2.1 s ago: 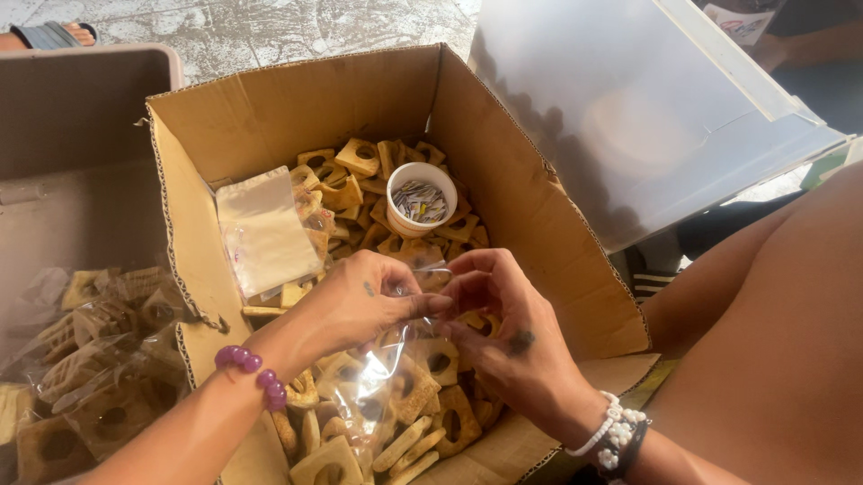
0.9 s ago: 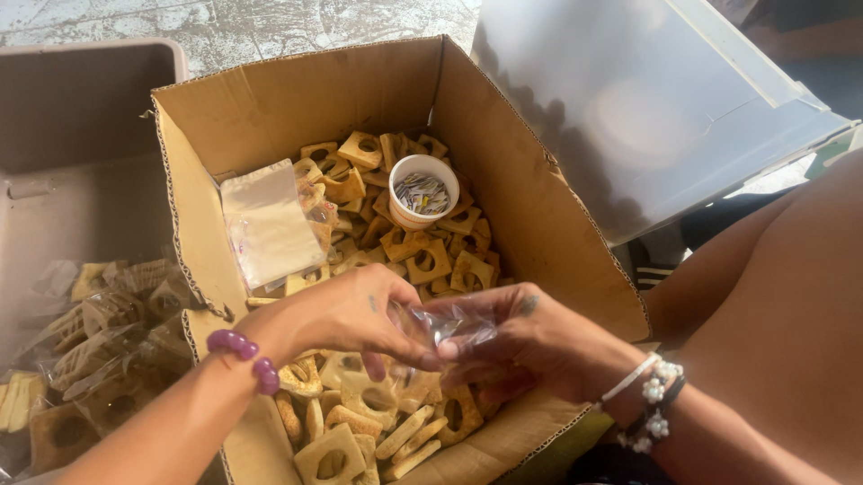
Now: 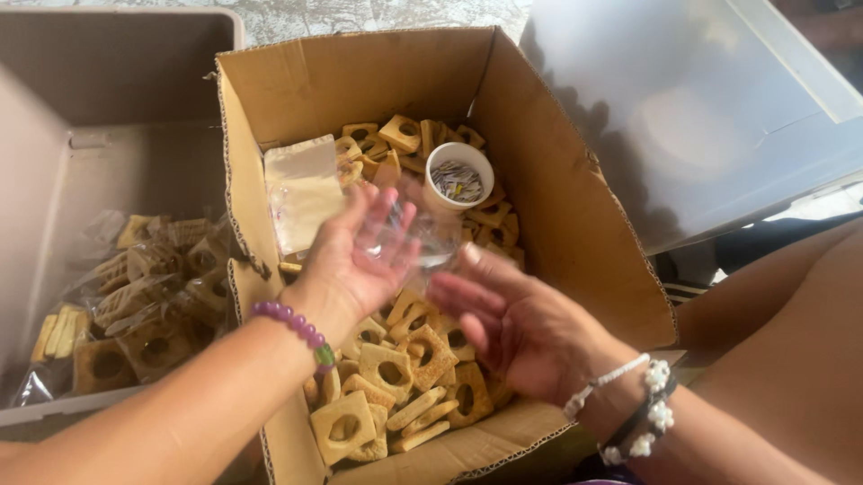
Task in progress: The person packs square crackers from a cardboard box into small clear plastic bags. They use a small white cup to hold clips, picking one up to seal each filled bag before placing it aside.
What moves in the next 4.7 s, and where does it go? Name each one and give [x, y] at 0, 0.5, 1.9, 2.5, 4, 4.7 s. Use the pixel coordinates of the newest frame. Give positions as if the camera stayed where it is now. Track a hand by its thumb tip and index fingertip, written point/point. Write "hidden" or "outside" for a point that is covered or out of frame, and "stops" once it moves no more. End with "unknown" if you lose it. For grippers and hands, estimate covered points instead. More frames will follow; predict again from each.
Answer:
clear plastic bag: [411, 236] [401, 232] [360, 187] [354, 182] [345, 177] [346, 169]
stack of square crackers: hidden hidden [489, 296] [415, 343] [390, 278] [452, 256]
left hand: [358, 163]/[373, 177] [348, 194]/[373, 199] [288, 147]/[321, 144] [278, 143]/[307, 143] [277, 139]/[302, 136] [278, 136]/[297, 135]
right hand: [469, 248]/[450, 261] [452, 256]/[436, 265] [515, 321]/[479, 295] [426, 356]/[438, 345] [412, 286]/[386, 253] [474, 246]/[462, 245]

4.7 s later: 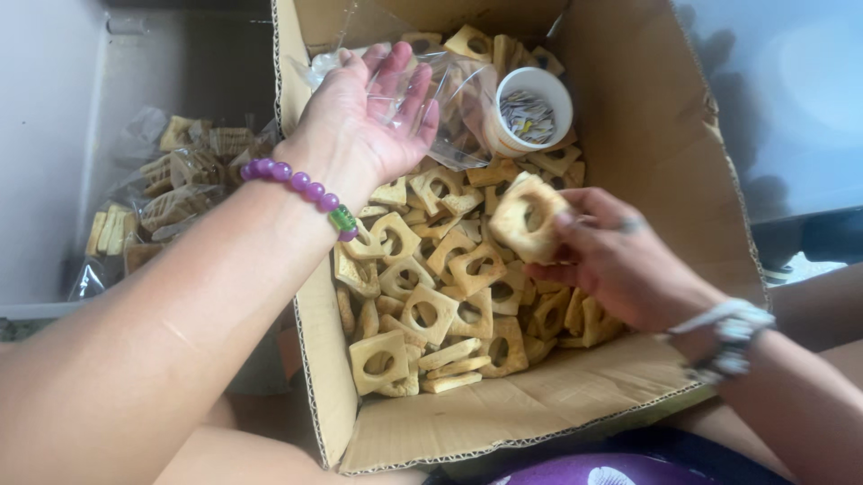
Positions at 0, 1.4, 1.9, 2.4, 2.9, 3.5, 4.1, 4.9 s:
clear plastic bag: [429, 101] [490, 75] [497, 67] [536, 38] [520, 92] [579, 44] [551, 44] [529, 67]
stack of square crackers: [529, 218] [518, 118] [503, 54] outside [477, 67] [531, 29] [502, 50] [486, 60]
left hand: [359, 50]/[382, 52] [421, 0]/[467, 25] [533, 52]/[522, 59] [597, 53]/[578, 70] outside/[490, 2] outside/[503, 8] outside/[483, 35] outside/[478, 44]
right hand: [561, 211]/[540, 207] [561, 150]/[540, 167] [534, 101]/[521, 117] [535, 53]/[533, 49] [514, 113]/[532, 89] [613, 30]/outside [552, 56]/[581, 2] [513, 125]/[531, 75]

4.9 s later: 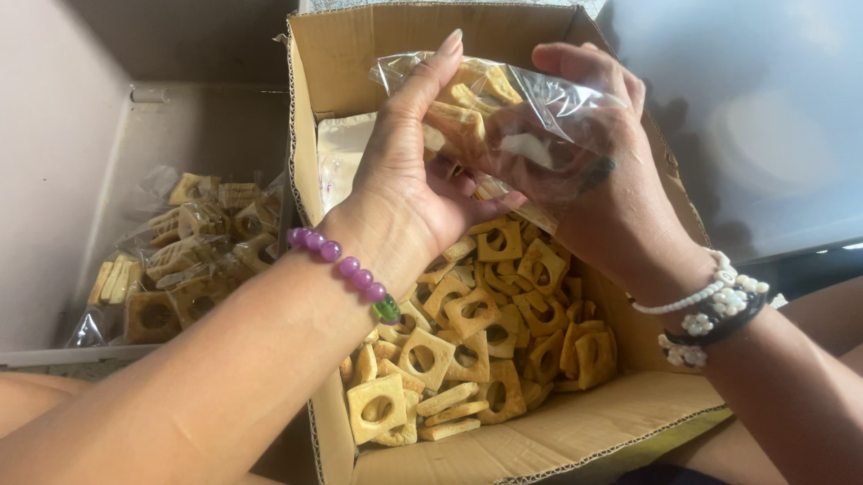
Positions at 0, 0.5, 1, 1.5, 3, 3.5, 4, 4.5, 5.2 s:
clear plastic bag: [499, 124] [487, 120] [463, 67] [466, 113] [485, 113] [475, 115] [476, 116] [478, 119] [468, 118]
stack of square crackers: [461, 119] [447, 126] [431, 75] [448, 109] [426, 103] [415, 111] [416, 114] [418, 113] [408, 114]
stack of square crackers: hidden hidden hidden hidden [490, 245] [473, 257] [481, 317] [494, 316] [494, 295]
left hand: [447, 53]/[456, 102] [413, 62]/[416, 136] [376, 30]/[442, 88] [440, 35]/[473, 80] [393, 55]/[394, 89] [387, 67]/[395, 88] [378, 62]/[385, 95] [382, 72]/[396, 97] [374, 65]/[387, 97]
right hand: [486, 173]/[500, 132] [570, 87]/[564, 79] [494, 85]/[494, 92] [412, 160]/[405, 136] [485, 285]/[489, 254] [496, 264]/[493, 243] [497, 322]/[498, 295] [508, 322]/[499, 294] [521, 294]/[505, 278]

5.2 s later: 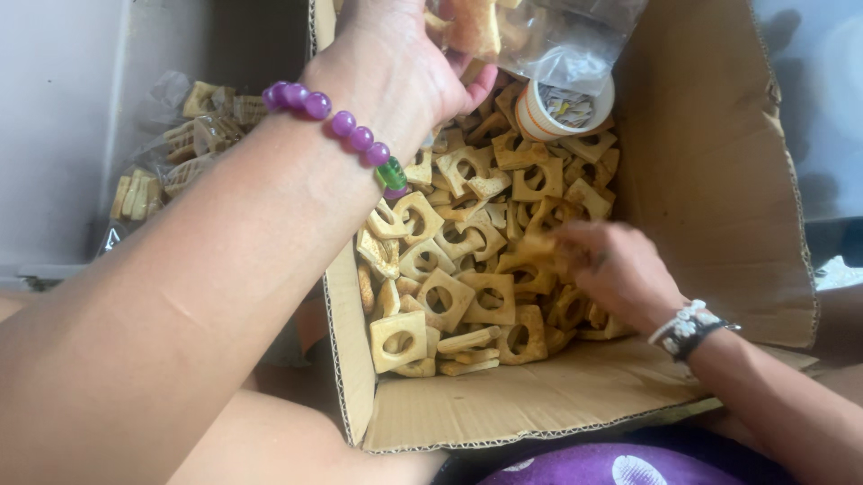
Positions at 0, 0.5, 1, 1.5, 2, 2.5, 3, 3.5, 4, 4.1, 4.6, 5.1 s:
clear plastic bag: [539, 38] [544, 37] [549, 42] [542, 32] [535, 10] [533, 3] outside [573, 2] outside outside outside [596, 3]
stack of square crackers: [469, 27] [476, 29] [479, 33] [474, 26] [486, 8] [492, 9] [514, 12] [515, 17] [540, 2] [542, 2] outside [550, 15]
stack of square crackers: [533, 251] [553, 264] [537, 271] [549, 278] outside outside outside [601, 0] outside outside outside outside
left hand: outside/[445, 5] outside/[443, 8] outside/[450, 13] outside/[441, 12] outside/[451, 30] outside/[460, 9] outside/[476, 7] outside outside outside outside outside
right hand: [563, 253]/[547, 233] [547, 243]/[522, 236] [539, 251]/[512, 244] [555, 271]/[546, 252] [839, 45]/[802, 30] outside [667, 14]/outside outside [670, 12]/outside [666, 14]/outside [692, 26]/outside [666, 18]/outside

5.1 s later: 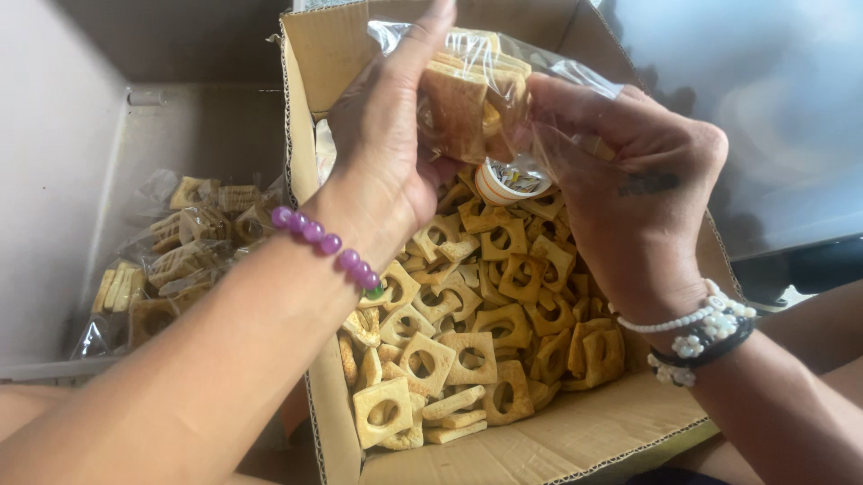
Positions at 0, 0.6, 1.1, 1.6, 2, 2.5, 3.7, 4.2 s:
clear plastic bag: [492, 97] [489, 116] [482, 124] [475, 176] [457, 197] [475, 189] [459, 142] [455, 132]
stack of square crackers: [458, 108] [465, 129] [461, 137] [455, 186] [421, 196] [429, 188] [413, 163] [424, 158]
stack of square crackers: [499, 84] [500, 109] [494, 116] [481, 172] [446, 192] [458, 185] [438, 152] [449, 145]
small white and yellow tag: hidden hidden hidden hidden hidden hidden [537, 156] [482, 109]
left hand: [446, 22]/[437, 58] [492, 51]/[475, 76] [478, 60]/[466, 84] [476, 130]/[456, 152] [426, 130]/[423, 173] [427, 117]/[427, 168] [400, 112]/[413, 157] [400, 107]/[436, 141]
right hand: [537, 110]/[543, 80] [523, 133]/[527, 109] [507, 134]/[504, 133] [480, 198]/[482, 165] [592, 157]/[582, 145] [548, 168]/[552, 159] [548, 155]/[556, 156] [510, 107]/[517, 99]

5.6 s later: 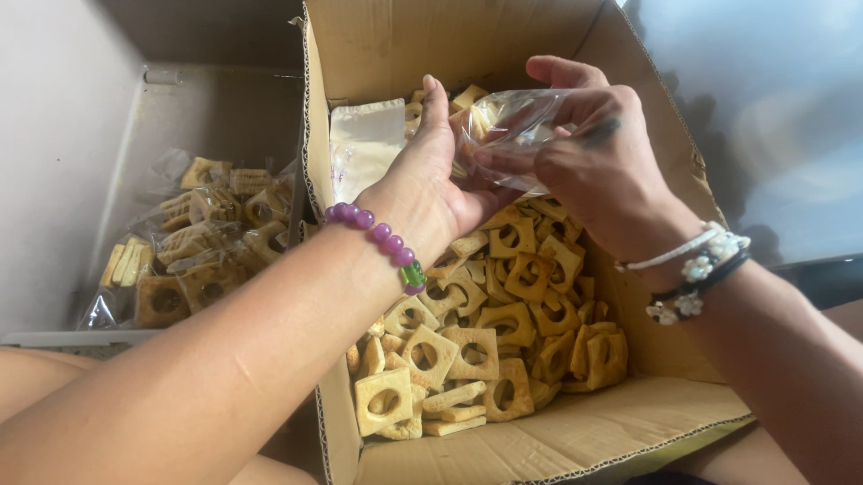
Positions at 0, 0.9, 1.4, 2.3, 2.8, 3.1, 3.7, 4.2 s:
clear plastic bag: [502, 135] [346, 97] [246, 73] stops
stack of square crackers: [467, 140] [325, 97] [249, 74] stops
stack of square crackers: [483, 124] [334, 95] [258, 80] stops
clear plastic bag: hidden [387, 154] [365, 135] [526, 202] [538, 242] [545, 246] [563, 221] [528, 216]
left hand: [424, 78]/[481, 122] [467, 79]/[443, 67] [444, 176]/[416, 181] [512, 170]/[494, 135] [545, 195]/[551, 206] [568, 195]/[549, 225] [563, 152]/[526, 212] [523, 206]/[498, 205]
right hand: [488, 154]/[498, 125] [502, 225]/[490, 214] [457, 273]/[448, 264] [562, 216]/[547, 214] [550, 228]/[555, 212] [559, 215]/[557, 221] [579, 185]/[569, 170] [664, 146]/[621, 155]

